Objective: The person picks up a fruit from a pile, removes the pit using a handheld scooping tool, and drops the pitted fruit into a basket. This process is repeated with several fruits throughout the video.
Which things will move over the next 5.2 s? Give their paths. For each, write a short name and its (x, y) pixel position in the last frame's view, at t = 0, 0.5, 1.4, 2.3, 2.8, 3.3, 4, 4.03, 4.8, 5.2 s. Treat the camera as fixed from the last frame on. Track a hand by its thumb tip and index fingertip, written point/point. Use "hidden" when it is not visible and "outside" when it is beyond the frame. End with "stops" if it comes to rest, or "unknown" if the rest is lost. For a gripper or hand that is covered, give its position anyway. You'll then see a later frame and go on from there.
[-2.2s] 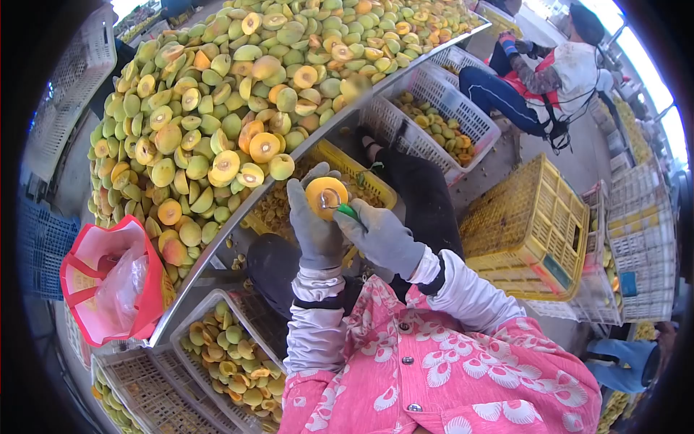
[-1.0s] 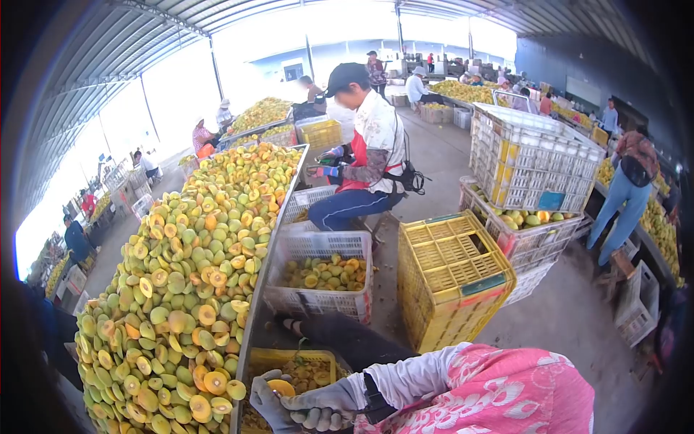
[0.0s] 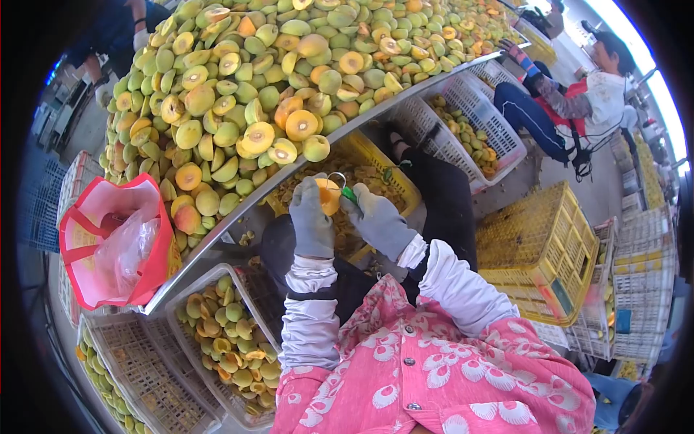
green-handled pitting scoop: (347, 192) (347, 207) (342, 216) (366, 224) (374, 200) (379, 186) (367, 210) (366, 211) (412, 180) (384, 211)
yellow-orange peach half: hidden hidden (324, 204) (361, 195) (321, 187) (351, 179) hidden hidden hidden hidden
large yellow peach half: (257, 138) (257, 138) (257, 138) (257, 138) (257, 138) (257, 138) (257, 138) (257, 138) (275, 156) (368, 192)
left hand: (319, 186)/(321, 178) (205, 277)/(193, 270) (324, 198)/(313, 178) (347, 172)/(370, 186) (306, 174)/(315, 168) (365, 181)/(345, 160) (227, 268)/(202, 267) (228, 254)/(200, 252) (281, 152)/(265, 148) (352, 176)/(371, 173)
right hand: (349, 205)/(357, 197) (343, 215)/(353, 214) (340, 222)/(337, 231) (365, 208)/(374, 239) (362, 201)/(368, 206) (372, 193)/(381, 193) (362, 215)/(371, 209) (361, 217)/(369, 210) (404, 185)/(399, 188) (384, 222)/(383, 215)

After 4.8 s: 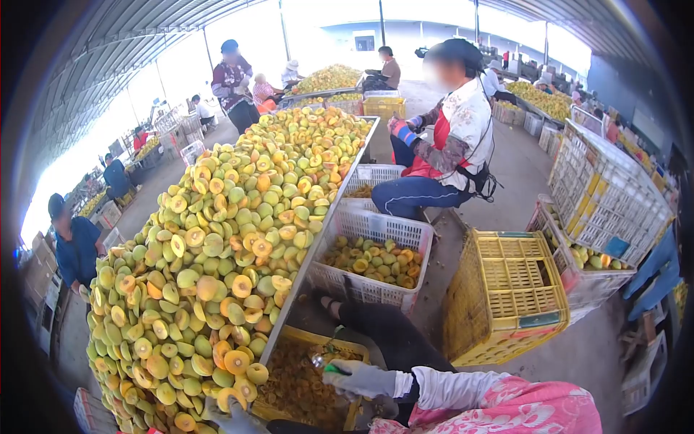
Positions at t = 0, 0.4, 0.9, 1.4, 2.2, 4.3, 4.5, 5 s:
green-handled pitting scoop: (330, 368) (321, 404) (321, 404) (322, 391) (324, 407) (314, 395) (328, 381) (357, 391)
large yellow peach half: (230, 399) (302, 399) (300, 406) (299, 390) (310, 393) hidden hidden hidden
left hand: (231, 397)/(220, 396) (281, 398)/(295, 385) (276, 404)/(294, 387) (296, 385)/(284, 372) (288, 383)/(306, 382) (316, 422)/(309, 410) (330, 402)/(325, 390) (247, 371)/(229, 357)
right hand: (324, 377)/(325, 378) (323, 414)/(324, 405) (321, 414)/(328, 406) (321, 401)/(330, 395) (312, 405)/(329, 423) (310, 403)/(309, 406) (320, 388)/(315, 396) (352, 377)/(343, 389)

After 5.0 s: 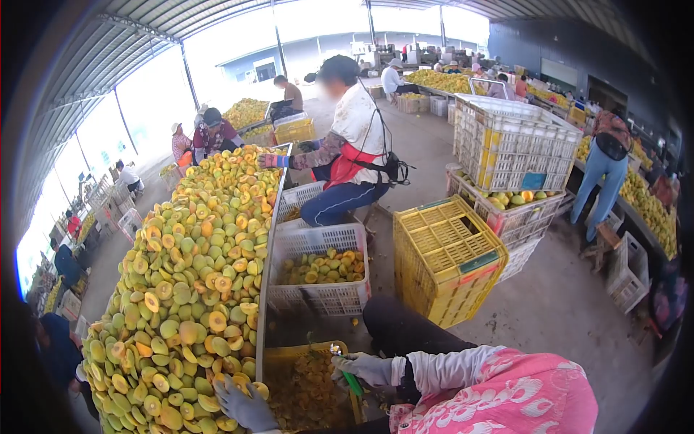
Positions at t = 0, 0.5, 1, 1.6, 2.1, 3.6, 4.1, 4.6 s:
green-handled pitting scoop: (345, 369) (361, 370) (368, 372) (371, 374) (370, 375) hidden hidden (331, 359)
large orange peach half: (239, 383) (239, 382) (224, 405) (224, 413) (225, 413) hidden hidden (286, 388)
left hand: (248, 386)/(229, 380) (234, 382)/(219, 379) (218, 403)/(199, 399) (221, 415)/(207, 411) (223, 417)/(210, 413) unknown
right hand: (335, 358)/(333, 373) (351, 365)/(353, 379) (355, 363)/(355, 376) (357, 364)/(358, 382) (357, 365)/(358, 381) unknown

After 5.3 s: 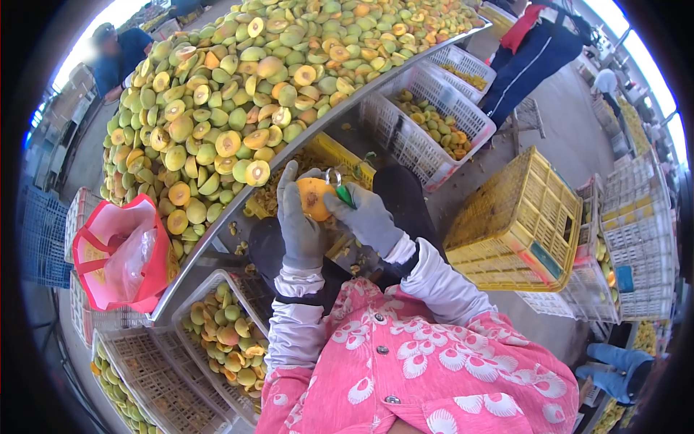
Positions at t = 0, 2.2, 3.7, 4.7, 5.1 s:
green-handled pitting scoop: (343, 192) (331, 215) (353, 218) (362, 181) (347, 161)
golden peach half: hidden hidden hidden (289, 81) (327, 145)
left hand: (292, 187)/(300, 165) (215, 334)/(203, 340) (231, 275)/(222, 271) (296, 83)/(289, 81) (330, 138)/(331, 129)
right hand: (329, 199)/(334, 206) (325, 222)/(332, 225) (346, 222)/(346, 221) (359, 186)/(364, 189) (341, 167)/(351, 171)

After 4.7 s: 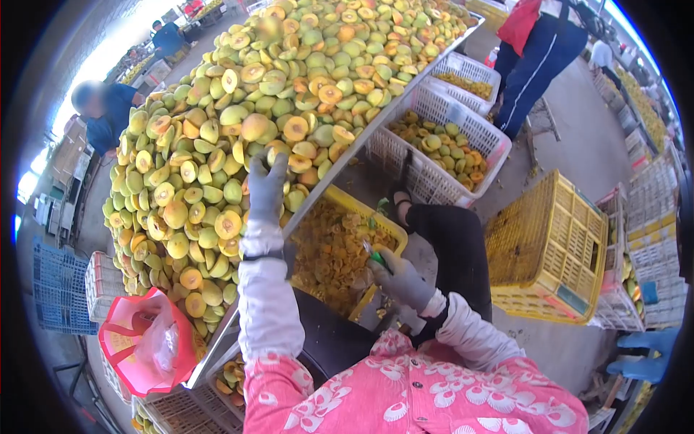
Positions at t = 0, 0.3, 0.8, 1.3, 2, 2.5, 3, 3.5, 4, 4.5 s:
green-handled pitting scoop: (376, 257) (356, 254) (349, 270) (344, 291) (341, 273) (336, 277) (356, 264) (354, 270) (334, 300) (333, 302)
golden peach half: (275, 153) (331, 242) (333, 262) (335, 266) (316, 268) (313, 274) hidden hidden hidden hidden
small pale yellow peach half: (265, 255) (265, 255) (265, 255) (265, 255) (265, 255) (265, 255) (265, 255) (267, 247) (318, 285) (316, 293)
left hand: (283, 156)/(277, 151) (333, 237)/(332, 220) (303, 251)/(334, 237) (308, 255)/(338, 240) (303, 264)/(311, 250) (305, 271)/(306, 260) (240, 351)/(232, 342) (276, 250)/(251, 249) (302, 287)/(314, 276) (282, 298)/(309, 279)
right hand: (373, 265)/(379, 265) (350, 264)/(362, 262) (345, 281)/(358, 269) (342, 297)/(354, 314) (336, 281)/(347, 275) (334, 283)/(345, 278) (352, 270)/(362, 264) (350, 276)/(356, 272) (330, 309)/(340, 301) (331, 311)/(340, 304)

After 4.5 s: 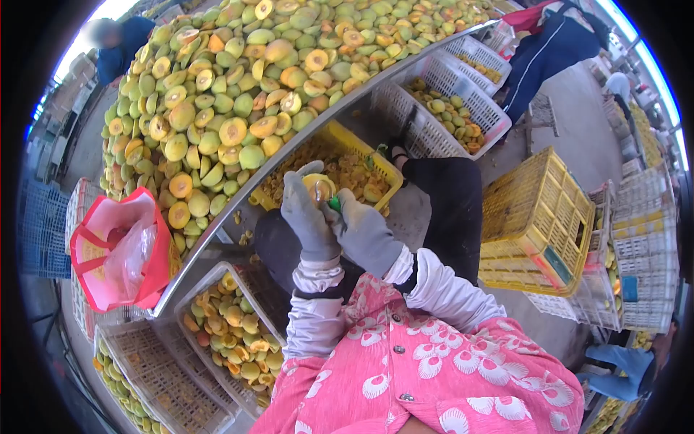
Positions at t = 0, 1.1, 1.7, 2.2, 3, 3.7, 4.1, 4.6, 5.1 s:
green-handled pitting scoop: (333, 202) hidden hidden (342, 190) (358, 180) (353, 179) (352, 196) (362, 192) (357, 194)
small pale yellow peach half: (318, 189) (363, 179) (356, 177) (339, 177) (312, 161) (313, 195) hidden hidden hidden
left hand: (287, 177)/(316, 169) (355, 146)/(377, 164) (350, 147)/(359, 152) (320, 150)/(352, 167) (300, 149)/(308, 144) (297, 185)/(298, 185) (230, 176)/(222, 164) (230, 130)/(215, 124) (329, 160)/(347, 159)
right hand: (329, 211)/(340, 206) (350, 204)/(354, 229) (351, 197)/(358, 218) (338, 196)/(347, 213) (351, 181)/(356, 186) (349, 184)/(359, 183) (349, 202)/(356, 197) (359, 196)/(362, 191) (351, 202)/(354, 193)

